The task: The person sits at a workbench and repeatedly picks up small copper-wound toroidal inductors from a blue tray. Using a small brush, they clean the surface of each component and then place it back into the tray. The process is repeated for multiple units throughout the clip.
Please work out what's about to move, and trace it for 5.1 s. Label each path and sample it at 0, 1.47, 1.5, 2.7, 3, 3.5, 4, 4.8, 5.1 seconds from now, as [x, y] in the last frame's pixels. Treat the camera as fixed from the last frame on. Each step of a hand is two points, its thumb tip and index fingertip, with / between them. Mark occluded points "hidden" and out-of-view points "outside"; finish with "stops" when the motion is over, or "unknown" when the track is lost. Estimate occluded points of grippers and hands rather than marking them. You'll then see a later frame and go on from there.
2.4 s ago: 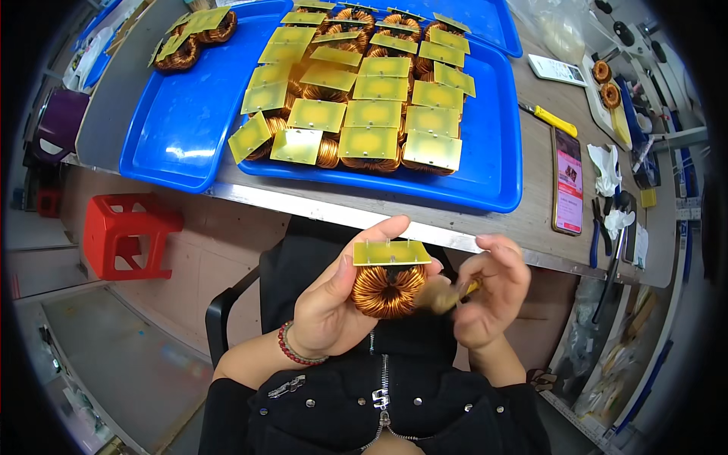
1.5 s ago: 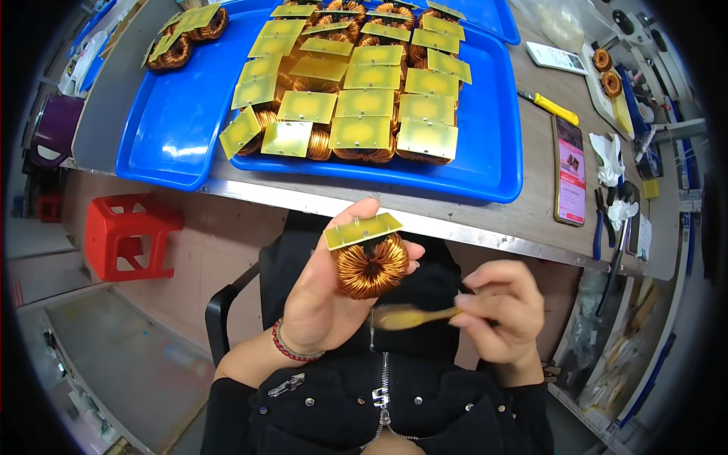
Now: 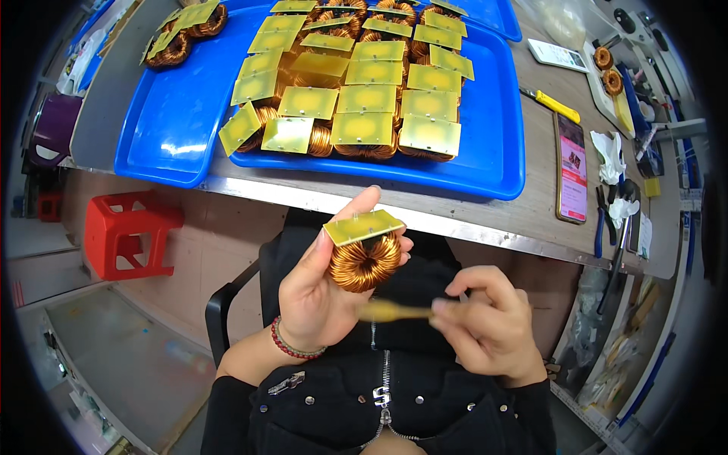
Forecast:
small wooden brush with yellow handle: [419, 312] [476, 238] [482, 241] [449, 281] [420, 296] [566, 106] [506, 19] [453, 178] [462, 199]
copper toroidal inductor with yellow board: [365, 254] [361, 263] [363, 266] [383, 265] [405, 270] [519, 120] [485, 47] [486, 41] [486, 41]
copper toroidal inductor with yellow board: [169, 47] [169, 47] [169, 47] [169, 47] [169, 47] [169, 47] [169, 47] [218, 152] [330, 266]
left hand: [319, 225]/[368, 191] [327, 223]/[373, 220] [328, 222]/[372, 222] [395, 282]/[374, 249] [408, 291]/[402, 250] [413, 238]/[339, 130] [202, 61]/[171, 62] [241, 157]/[207, 130] [351, 282]/[325, 243]
right hand: [440, 320]/[440, 308] [476, 263]/[490, 241] [479, 261]/[495, 235] [452, 274]/[470, 225] [416, 311]/[434, 243] [529, 117]/[529, 104] [485, 31]/[493, 41] [477, 191]/[469, 147] [476, 226]/[485, 195]

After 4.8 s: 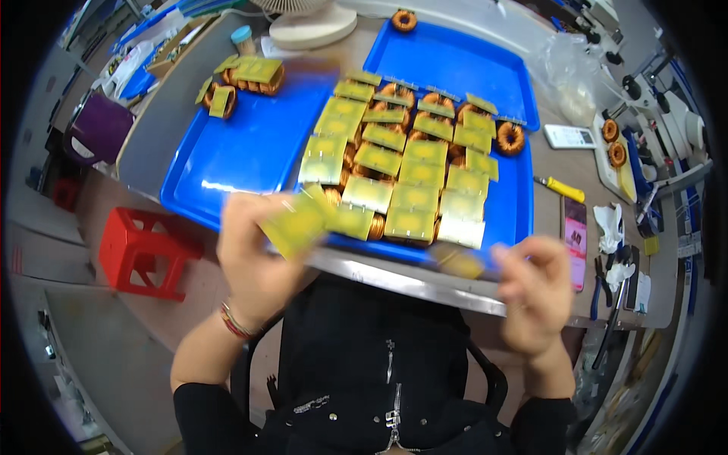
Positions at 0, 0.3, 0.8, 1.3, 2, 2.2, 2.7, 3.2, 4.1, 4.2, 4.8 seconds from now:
small wooden brush with yellow handle: [480, 271] [481, 278] [483, 349] [467, 352] [503, 295] [434, 368] [488, 334] [506, 324] [494, 318] [428, 350] [506, 309]
copper toroidal inductor with yellow board: [298, 223] [379, 326] [417, 341] [416, 326] [405, 322] [408, 317] [405, 328] [399, 323] [407, 316] [411, 313] [417, 326]
left hand: [317, 231]/[292, 203] [391, 339]/[378, 308] [418, 351]/[400, 289] [391, 327]/[415, 278] [373, 320]/[405, 273] [375, 319]/[405, 270] [373, 307]/[405, 275] [391, 322]/[402, 274] [375, 301]/[411, 271] [377, 302]/[415, 272] [383, 300]/[425, 276]
right hand: [496, 280]/[494, 250] [490, 300]/[500, 276] [410, 370]/[438, 308] [421, 364]/[484, 289] [510, 323]/[527, 319] [448, 375]/[455, 367] [491, 342]/[507, 333] [507, 335]/[521, 327] [499, 326]/[512, 327] [443, 363]/[450, 357] [509, 323]/[521, 317]

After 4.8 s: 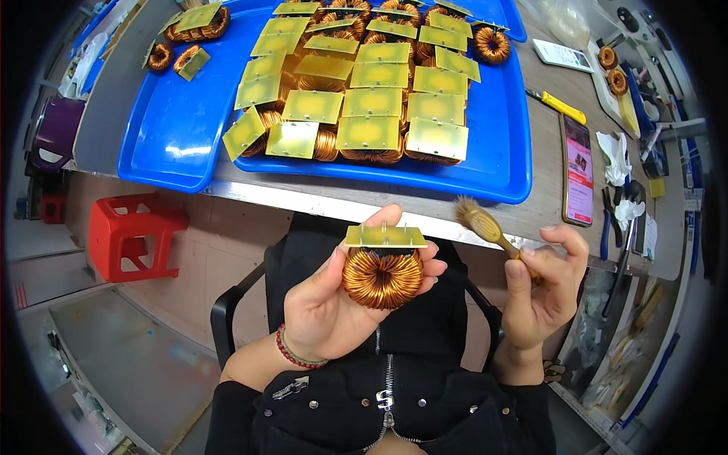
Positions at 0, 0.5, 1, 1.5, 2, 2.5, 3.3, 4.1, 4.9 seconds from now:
small wooden brush with yellow handle: [503, 242] [422, 308] [414, 341] [517, 256] [475, 231] [429, 231] [429, 314] [488, 54] [503, 58]
copper toroidal inductor with yellow board: [383, 270] [380, 261] [369, 257] [377, 267] [395, 243] [376, 258] [413, 263] [486, 86] [489, 83]
copper toroidal inductor with yellow board: [191, 61] [191, 61] [191, 61] [191, 61] [191, 61] [191, 61] [191, 61] [188, 66] [186, 83]
left hand: [334, 238]/[392, 204] [332, 251]/[378, 192] [302, 252]/[374, 195] [347, 230]/[394, 223] [416, 322]/[383, 212] [397, 281]/[367, 248] [439, 296]/[452, 183] [201, 78]/[179, 47] [195, 103]/[190, 63]
right hand: [508, 260]/[523, 253] [439, 309]/[449, 306] [436, 340]/[443, 333] [461, 289]/[494, 215] [394, 301]/[406, 208] [457, 256]/[405, 213] [434, 294]/[445, 221] [484, 76]/[500, 40] [497, 76]/[532, 26]

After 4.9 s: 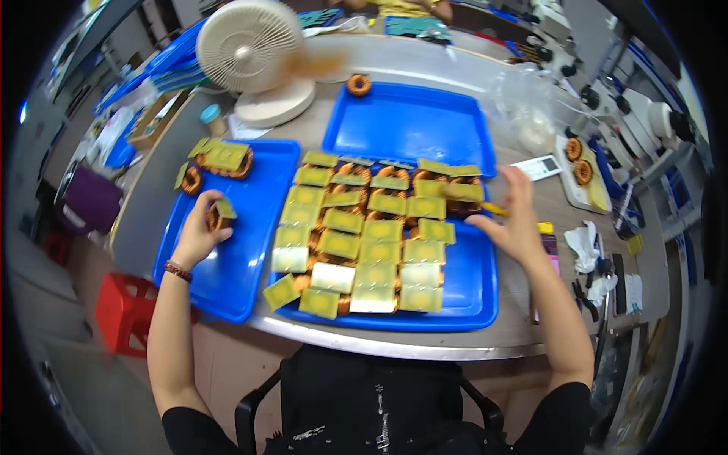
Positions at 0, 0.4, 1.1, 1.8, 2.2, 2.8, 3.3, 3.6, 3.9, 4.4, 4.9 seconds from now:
small wooden brush with yellow handle: [478, 204] [427, 369] [440, 427] [414, 410] [465, 354] [472, 343] [443, 353] [417, 405] [417, 387] [417, 391] [401, 434]
copper toroidal inductor with yellow board: [220, 215] [333, 372] [394, 408] [386, 385] [378, 389] [377, 386] [372, 384] [375, 384] [379, 382] [375, 384] [368, 380]
left hand: [228, 236]/[224, 199] [338, 393]/[316, 337] [368, 416]/[374, 354] [358, 393]/[381, 345] [349, 390]/[381, 346] [344, 381]/[376, 343] [346, 377]/[373, 347] [358, 382]/[381, 347] [349, 363]/[383, 343] [337, 370]/[376, 344] [333, 367]/[368, 345]
right hand: [474, 220]/[501, 167] [453, 351]/[460, 338] [393, 432]/[408, 377] [423, 411]/[429, 399] [478, 363]/[481, 355] [479, 352]/[486, 340] [462, 364]/[464, 354] [439, 396]/[441, 386] [433, 388]/[441, 386] [431, 393]/[440, 388] [416, 430]/[426, 428]

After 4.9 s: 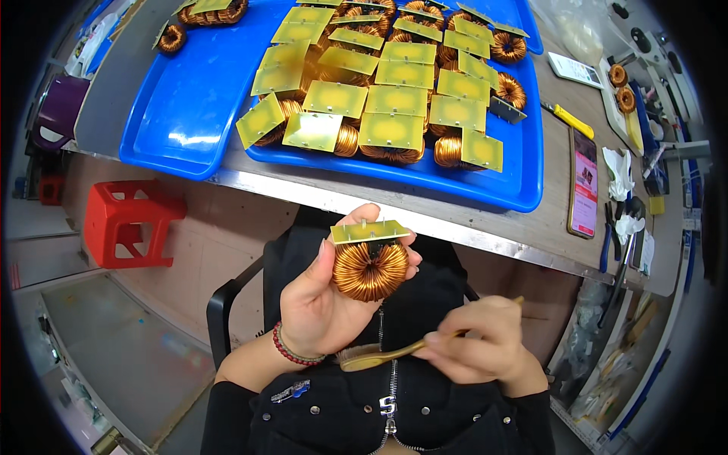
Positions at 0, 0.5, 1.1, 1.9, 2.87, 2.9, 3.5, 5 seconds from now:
small wooden brush with yellow handle: [407, 349] [465, 265] [448, 203] [567, 191] [552, 49] [574, 60] [599, 197] [610, 202]
copper toroidal inductor with yellow board: [371, 262] [371, 271] [405, 225] [420, 236] [506, 73] [508, 76] [499, 76] [505, 72]
left hand: [321, 237]/[374, 207] [337, 246]/[374, 217] [346, 235]/[402, 208] [431, 274]/[404, 194] [500, 80]/[520, 66] [498, 79]/[521, 64] [491, 78]/[512, 82] [245, 22]/outside
right hand: [426, 346]/[442, 344] [473, 270]/[487, 270] [387, 286]/[404, 192] [508, 195]/[541, 156] [548, 65]/[553, 60] [564, 70]/[568, 64] [585, 204]/[583, 209] [591, 207]/[592, 210]

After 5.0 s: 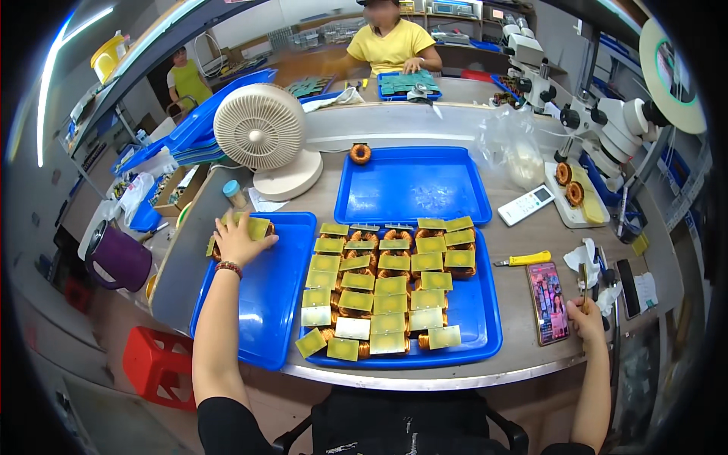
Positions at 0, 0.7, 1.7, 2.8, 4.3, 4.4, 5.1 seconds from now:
small wooden brush with yellow handle: [584, 289] [579, 291] [575, 291] [573, 292] [568, 290] [574, 278] [511, 412]
copper toroidal inductor with yellow board: [258, 230] [264, 238] [235, 311] [434, 417] [432, 406] [448, 400] [461, 401]
left hand: [274, 241]/[247, 212] [270, 248]/[268, 235] [235, 322]/[238, 298] [423, 414]/[433, 395] [430, 420]/[422, 369] [446, 418]/[427, 355] [462, 411]/[439, 364]
right hand: [567, 305]/[571, 305] [563, 309]/[569, 305] [554, 309]/[564, 304] [550, 311]/[561, 307] [548, 311]/[565, 303] [558, 292]/[571, 290] [461, 437]/[488, 376]

